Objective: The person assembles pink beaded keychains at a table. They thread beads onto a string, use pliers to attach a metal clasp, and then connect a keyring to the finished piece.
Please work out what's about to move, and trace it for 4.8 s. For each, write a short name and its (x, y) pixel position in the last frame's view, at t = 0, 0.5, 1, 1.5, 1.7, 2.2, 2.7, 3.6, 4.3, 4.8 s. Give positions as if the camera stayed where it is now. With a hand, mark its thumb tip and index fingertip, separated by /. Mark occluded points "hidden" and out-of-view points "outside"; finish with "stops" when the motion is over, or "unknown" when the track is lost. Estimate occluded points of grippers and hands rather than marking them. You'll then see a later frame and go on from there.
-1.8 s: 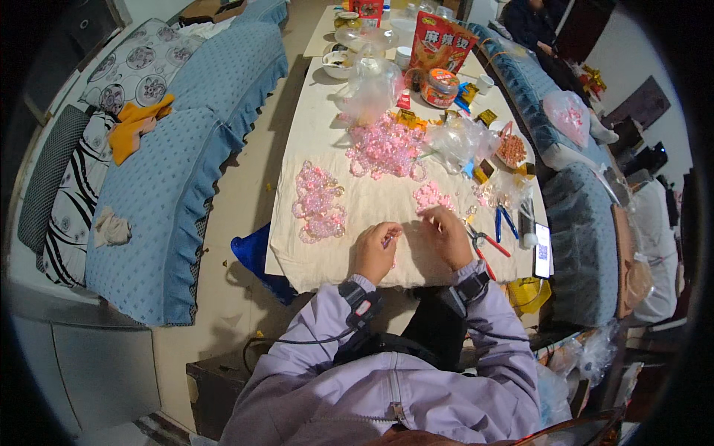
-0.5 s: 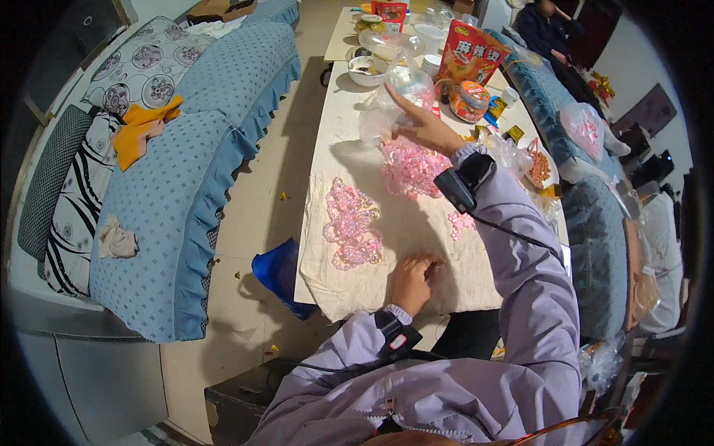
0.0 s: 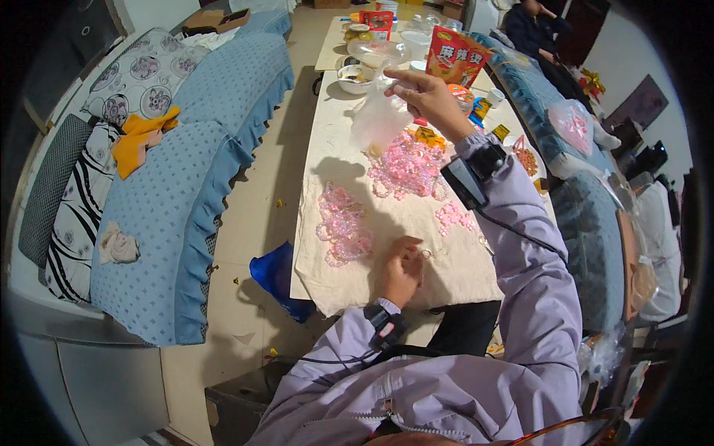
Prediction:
clear plastic bag with gold rings: (378, 118) (400, 181) (405, 181) (416, 182) (413, 190) (415, 195) (416, 207) (409, 208) (399, 199) (411, 195)
left hand: (418, 258)/(418, 240) (399, 185)/(388, 152) (383, 170)/(388, 167) (396, 157)/(394, 150) (404, 162)/(405, 151) (406, 169)/(408, 171) (404, 198)/(416, 192) (423, 213)/(422, 199) (405, 197)/(407, 189) (395, 193)/(396, 187)
right hand: (397, 88)/(384, 76) (411, 164)/(393, 151) (458, 154)/(441, 145) (469, 159)/(463, 142) (436, 177)/(432, 159) (427, 188)/(429, 183) (424, 192)/(419, 182) (396, 205)/(395, 199) (406, 196)/(409, 197) (411, 192)/(410, 188)

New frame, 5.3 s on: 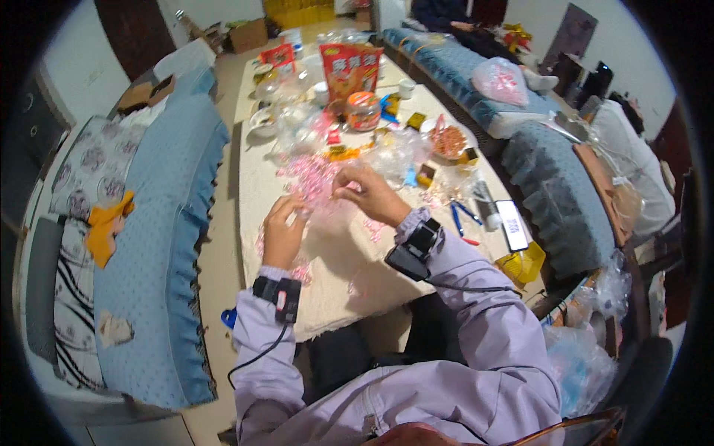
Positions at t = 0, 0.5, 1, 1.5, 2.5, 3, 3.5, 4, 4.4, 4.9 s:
clear plastic bag with gold rings: (327, 214) (309, 193) (289, 185) (285, 197) (288, 183) (283, 184) (278, 190) stops
pink beaded keychain loop: (358, 284) (358, 284) (358, 284) (358, 284) (358, 284) (358, 284) (374, 255) stops
left hand: (307, 209)/(303, 206) (277, 168)/(279, 167) (267, 153)/(269, 149) (268, 167)/(267, 161) (278, 171)/(271, 161) (268, 189)/(251, 165) (375, 261)/(378, 246) (380, 250)/(378, 246) stops
right hand: (334, 194)/(339, 191) (386, 231)/(388, 225) (396, 249)/(397, 244) (394, 255)/(397, 250) (399, 256)/(393, 245) (387, 262)/(385, 256) (411, 247)/(414, 243) (391, 251)/(395, 247) stops

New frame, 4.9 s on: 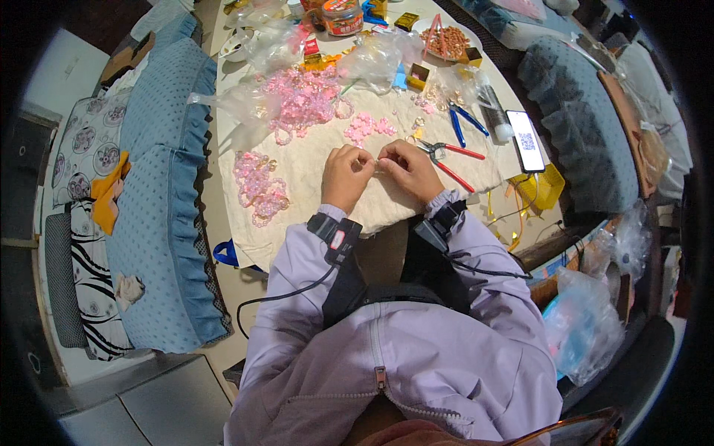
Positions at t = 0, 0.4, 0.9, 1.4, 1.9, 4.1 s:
pink beaded keychain loop: (359, 165) (364, 164) hidden hidden hidden (335, 202)
left hand: (372, 163)/(367, 163) (377, 163)/(373, 159) (377, 162)/(373, 159) (380, 162)/(374, 162) (378, 157)/(373, 155) (331, 169)/(341, 170)
right hand: (384, 162)/(385, 157) (383, 159)/(385, 156) (385, 159)/(387, 159) (385, 157)/(387, 158) (385, 158)/(385, 164) (343, 167)/(345, 171)

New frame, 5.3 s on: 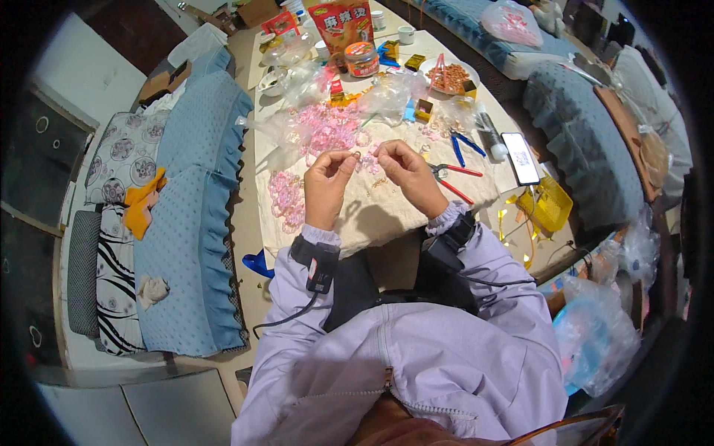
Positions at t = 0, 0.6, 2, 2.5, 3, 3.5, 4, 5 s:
pink beaded keychain loop: (369, 166) (373, 182) (372, 195) (380, 190) (370, 228) (357, 215) (344, 210) (342, 207)
left hand: (353, 159)/(353, 156) (362, 162)/(362, 160) (369, 173)/(367, 170) (369, 177)/(365, 171) (366, 198)/(365, 196) (367, 205)/(366, 203) (360, 199)/(358, 199) (356, 193)/(353, 192)
right hand: (379, 157)/(377, 159) (375, 158)/(370, 161) (378, 175)/(380, 169) (375, 172)/(376, 173) (370, 201)/(375, 193) (371, 200)/(377, 196) (388, 162)/(390, 158) (373, 176)/(372, 176)

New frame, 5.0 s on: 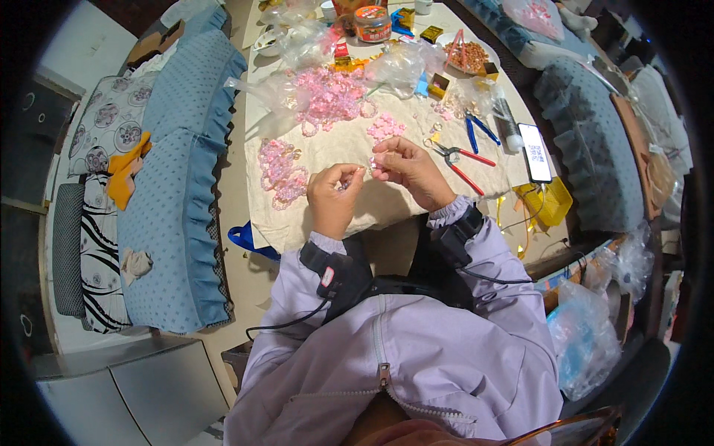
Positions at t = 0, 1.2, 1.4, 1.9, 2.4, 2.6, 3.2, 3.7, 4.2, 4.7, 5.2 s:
pink beaded keychain loop: (341, 185) (343, 184) (345, 183) (347, 184) (350, 183) (346, 183) (369, 179) (375, 160) (367, 146) stops
small pink charm: (374, 165) (374, 168) (373, 166) (373, 167) (373, 166) (373, 166) (367, 163) (369, 148) (370, 136) stops
left hand: (358, 171)/(354, 169) (362, 169)/(358, 168) (362, 168)/(358, 166) (363, 169)/(360, 166) (362, 169)/(360, 167) (361, 170)/(357, 168) (360, 160)/(355, 158) (360, 139)/(359, 139) (359, 130)/(359, 129) stops
right hand: (379, 154)/(379, 153) (378, 159)/(379, 160) (378, 155)/(381, 156) (376, 156)/(381, 157) (374, 160)/(382, 159) (376, 160)/(380, 159) (371, 157)/(368, 158) (376, 144)/(371, 145) (378, 135)/(374, 136) stops

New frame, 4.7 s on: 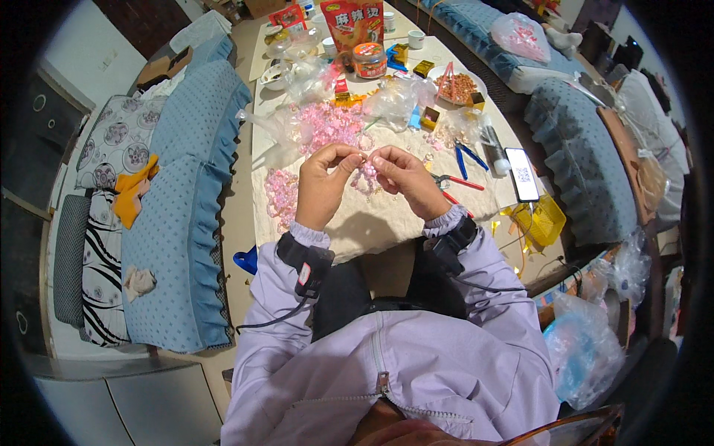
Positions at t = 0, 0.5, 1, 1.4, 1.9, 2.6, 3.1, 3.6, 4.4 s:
pink beaded keychain loop: (366, 176) (366, 177) (364, 180) (365, 187) (365, 195) (356, 198) (351, 213) (359, 210) (361, 204)
small pink charm: (368, 164) (367, 164) (359, 164) (362, 171) (359, 183) hidden hidden hidden hidden
left hand: (360, 158)/(359, 157) (359, 157)/(358, 157) (355, 158)/(354, 159) (356, 163)/(356, 165) (354, 176)/(353, 178) (351, 184)/(354, 180) (354, 191)/(360, 188) (357, 190)/(361, 189) (362, 188)/(365, 187)
right hand: (374, 158)/(369, 163) (374, 161)/(368, 163) (363, 170)/(360, 162) (364, 174)/(363, 172) (363, 184)/(365, 184) (360, 198)/(363, 187) (363, 202)/(367, 191) (367, 194)/(372, 187) (372, 191)/(373, 184)

